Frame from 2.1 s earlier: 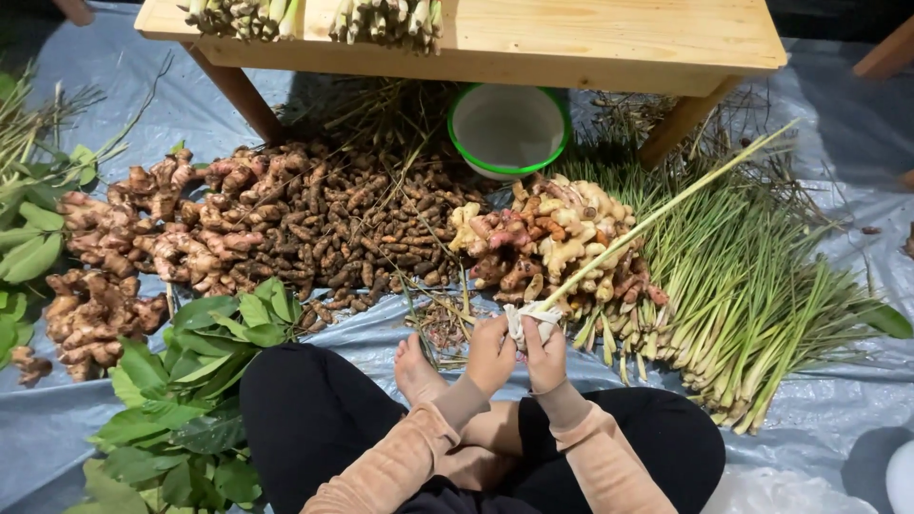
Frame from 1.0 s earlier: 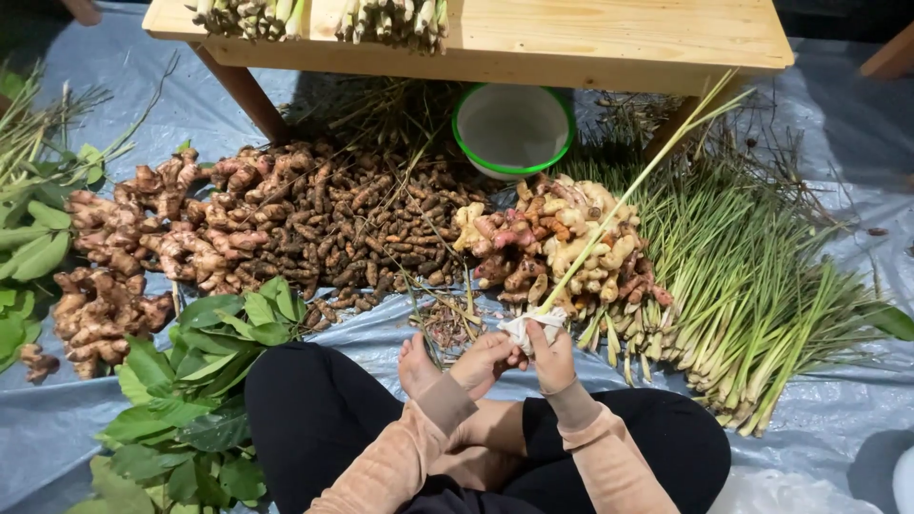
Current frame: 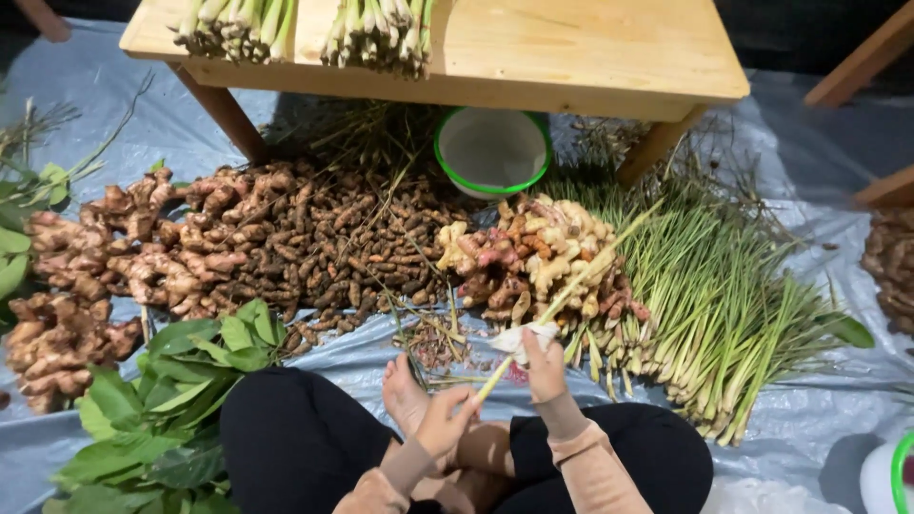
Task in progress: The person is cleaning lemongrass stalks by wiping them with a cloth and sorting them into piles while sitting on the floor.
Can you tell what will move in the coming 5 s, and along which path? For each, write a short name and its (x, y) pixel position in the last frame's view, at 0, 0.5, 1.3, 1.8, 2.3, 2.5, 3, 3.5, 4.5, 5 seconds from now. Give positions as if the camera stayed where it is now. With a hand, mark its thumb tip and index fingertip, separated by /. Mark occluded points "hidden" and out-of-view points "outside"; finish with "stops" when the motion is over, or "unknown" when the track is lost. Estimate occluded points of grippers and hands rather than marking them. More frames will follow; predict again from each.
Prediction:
white cloth: (524, 340) (519, 311) (600, 288) (630, 290) (643, 287) (638, 288) (643, 286) (582, 285) (484, 333) (475, 333)
pale lemongrass stalk with forked tip: (568, 293) (547, 261) (584, 310) (601, 322) (602, 324) (598, 323) (597, 325) (540, 295) (508, 225) (489, 214)
left hand: (477, 400)/(478, 412) (465, 409)/(485, 392) (514, 407)/(521, 418) (518, 420)/(524, 432) (509, 419)/(515, 432) (505, 420)/(511, 432) (498, 424)/(504, 435) (489, 401)/(498, 411) (471, 366)/(485, 358) (471, 356)/(483, 354)
right hand: (528, 333)/(519, 335) (520, 305)/(512, 314) (603, 282)/(594, 284) (641, 283)/(631, 280) (651, 280)/(639, 285) (647, 279)/(636, 280) (655, 276)/(644, 277) (603, 279)/(591, 278) (492, 320)/(471, 310) (488, 310)/(480, 305)

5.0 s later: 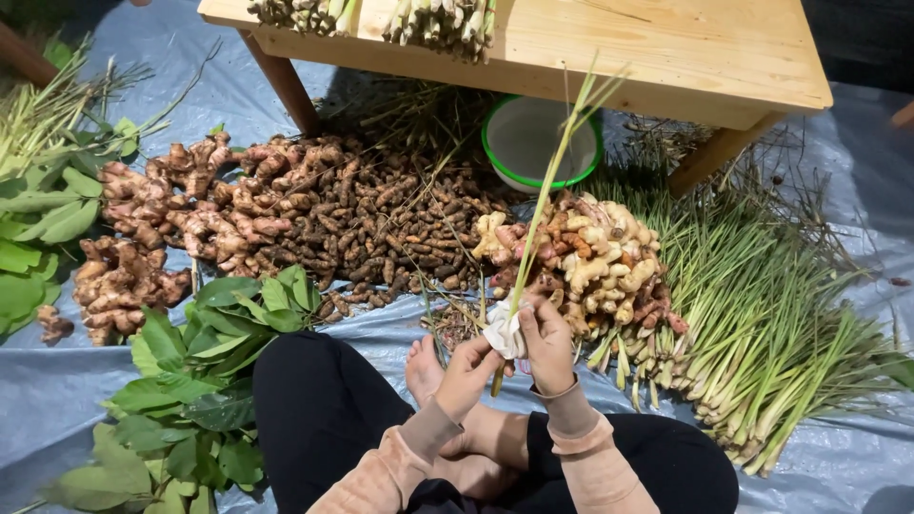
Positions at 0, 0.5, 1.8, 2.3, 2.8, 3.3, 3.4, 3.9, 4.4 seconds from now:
white cloth: (507, 330) (521, 310) (614, 300) (654, 303) (702, 311) (622, 304) (581, 314) (530, 319) (577, 304)
pale lemongrass stalk with forked tip: (540, 214) (539, 209) (598, 323) (618, 333) (614, 348) (573, 240) (580, 232) (597, 219) (690, 237)
left hand: (499, 352)/(511, 352) (497, 328)/(508, 335) (511, 408)/(515, 420) (500, 418)/(505, 430) (468, 417)/(474, 425) (491, 362)/(499, 371) (504, 351)/(514, 360) (512, 349)/(521, 364) (504, 348)/(521, 363)
right hand: (525, 309)/(517, 303) (542, 306)/(512, 300) (627, 301)/(614, 286) (676, 304)/(665, 291) (735, 316)/(716, 297) (641, 309)/(639, 287) (562, 325)/(572, 312) (522, 334)/(529, 303) (585, 300)/(567, 302)

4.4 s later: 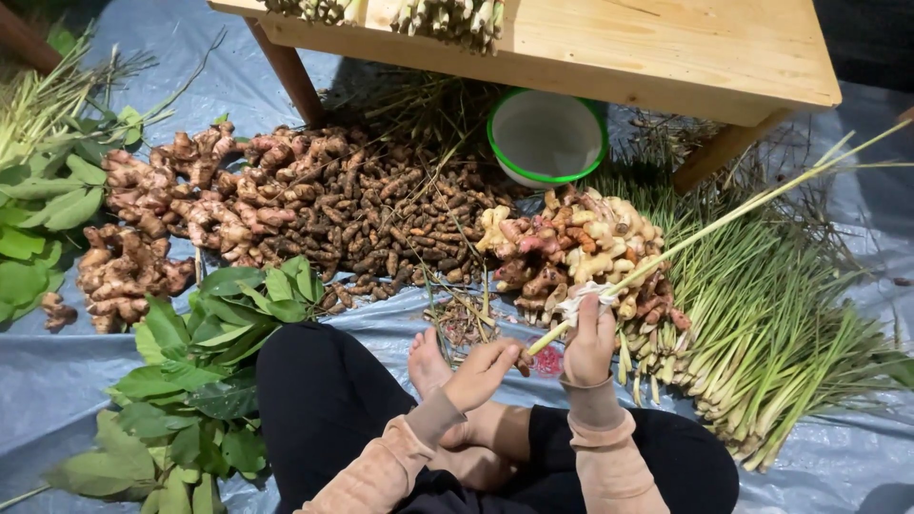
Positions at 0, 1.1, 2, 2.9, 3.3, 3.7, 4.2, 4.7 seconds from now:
white cloth: (586, 300) (514, 320) (546, 310) (502, 332) (521, 318) (575, 305) (580, 307) (599, 307)
pale lemongrass stalk with forked tip: (700, 234) (634, 207) (645, 241) (573, 185) (622, 228) (634, 263) (633, 263) (644, 267)
left hand: (511, 344)/(527, 359) (495, 333)/(501, 354) (491, 350)/(496, 368) (486, 342)/(487, 364) (494, 347)/(496, 369) (495, 371)/(500, 384) (502, 383)/(503, 397) (513, 389)/(529, 392)
right hand: (593, 296)/(575, 298) (511, 321)/(502, 310) (537, 306)/(522, 308) (496, 327)/(489, 340) (518, 320)/(508, 341) (574, 304)/(559, 303) (578, 304)/(564, 306) (604, 304)/(584, 305)

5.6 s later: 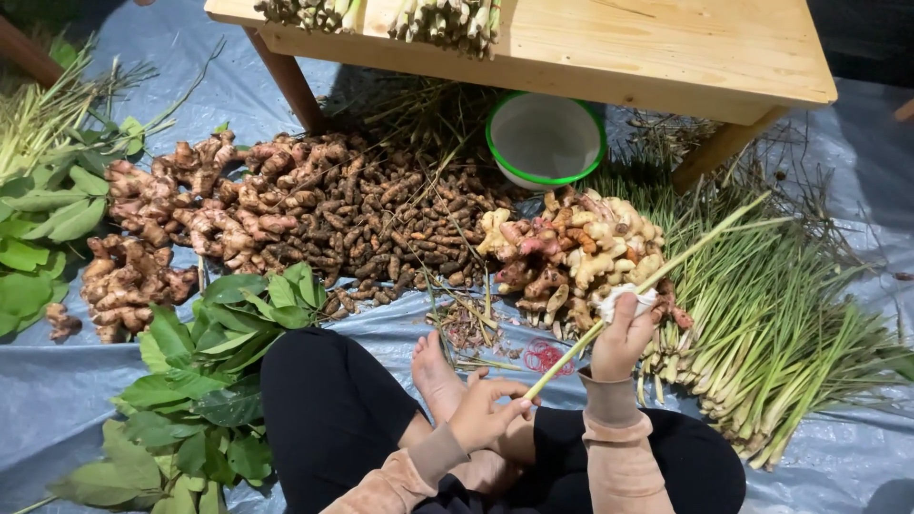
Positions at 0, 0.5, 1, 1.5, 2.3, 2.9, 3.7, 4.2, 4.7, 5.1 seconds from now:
white cloth: (627, 301) (671, 307) (674, 308) (660, 303) (468, 361) (425, 376) (438, 390) (443, 395) (417, 374) (470, 352)
pale lemongrass stalk with forked tip: (646, 286) (640, 325) (630, 331) (601, 327) (451, 156) outside outside hidden hidden hidden
left hand: (526, 403)/(537, 403) (513, 416)/(526, 418) (488, 414)/(501, 409) (459, 398)/(472, 398) (404, 327)/(421, 318) (315, 118)/(325, 101) (282, 10)/outside (364, 181)/(372, 186) (369, 286)/(366, 276) (398, 318)/(398, 306)
right hand: (630, 299)/(612, 298) (684, 305)/(666, 295) (693, 305)/(675, 296) (675, 300)/(655, 296) (497, 356)/(486, 340) (420, 387)/(433, 346) unknown

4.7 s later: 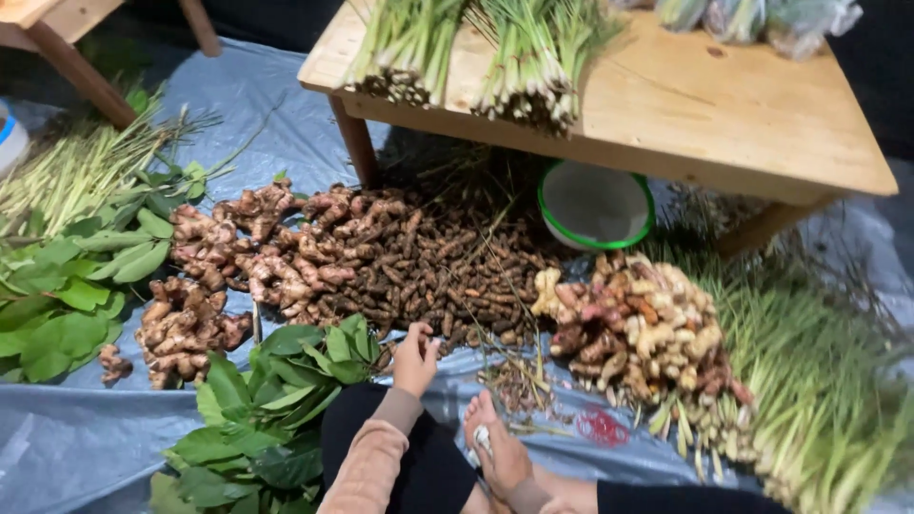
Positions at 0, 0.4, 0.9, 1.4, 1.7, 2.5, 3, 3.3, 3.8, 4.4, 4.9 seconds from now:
white cloth: (483, 438) (525, 412) (902, 431) (868, 459) (828, 470) (828, 421) (644, 373) (636, 390) (618, 410) (605, 410) (598, 414)
green lemongrass stalk with long leaves: hidden hidden hidden hidden hidden (872, 414) (729, 305) (728, 308) (734, 308) (631, 304) (658, 305)
left hand: (435, 345)/(431, 335) (454, 374)/(453, 362) (468, 372)/(463, 367) (467, 370)/(461, 366) (465, 371)/(456, 370) (461, 377)/(455, 372) (579, 409)/(595, 411) (591, 422)/(598, 423) (594, 413)/(601, 435) (585, 430)/(585, 454) (584, 432)/(581, 450)
right hand: (479, 446)/(485, 406) (532, 414)/(535, 400) outside (886, 456)/(892, 474) (857, 455)/(867, 472) (769, 396)/(782, 409) (654, 376)/(647, 365) (638, 391)/(628, 385) (606, 412)/(600, 404) (602, 403)/(589, 420) (587, 416)/(583, 425)

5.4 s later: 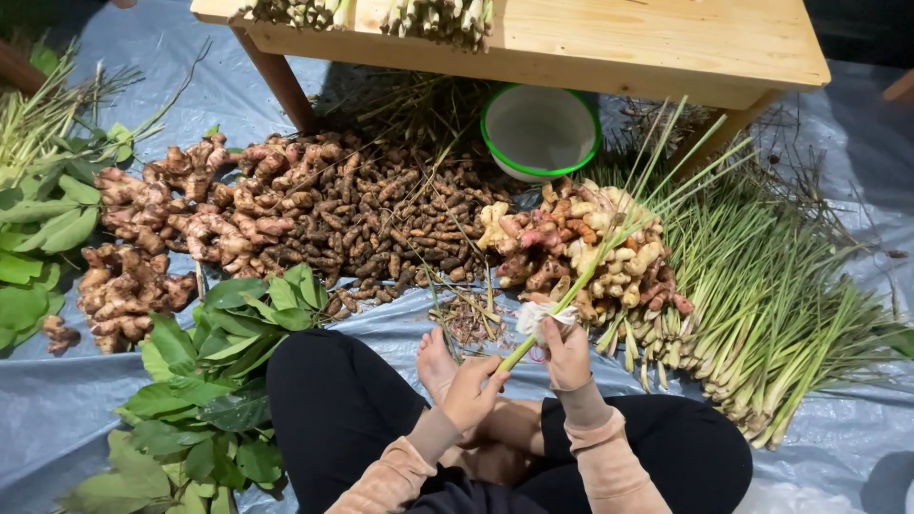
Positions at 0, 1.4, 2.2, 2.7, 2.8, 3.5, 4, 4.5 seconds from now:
white cloth: (544, 317) (536, 329) (584, 318) (498, 374) (506, 371) (522, 343) (560, 347) (562, 358)
green lemongrass stalk with long leaves: (600, 254) (588, 250) (595, 299) (566, 280) (574, 273) (541, 217) (593, 214) (591, 229)
left hand: (506, 374)/(498, 380) (505, 373)/(503, 383) (501, 397)/(499, 409) (479, 397)/(483, 400) (478, 398)/(486, 393) (482, 329)/(480, 333) (446, 331)/(448, 326) (515, 447)/(518, 447)
right hand: (544, 324)/(537, 314) (537, 328)/(527, 324) (583, 312)/(574, 302) (495, 377)/(486, 369) (503, 374)/(493, 367) (514, 349)/(507, 339) (551, 352)/(549, 340) (553, 362)/(545, 352)

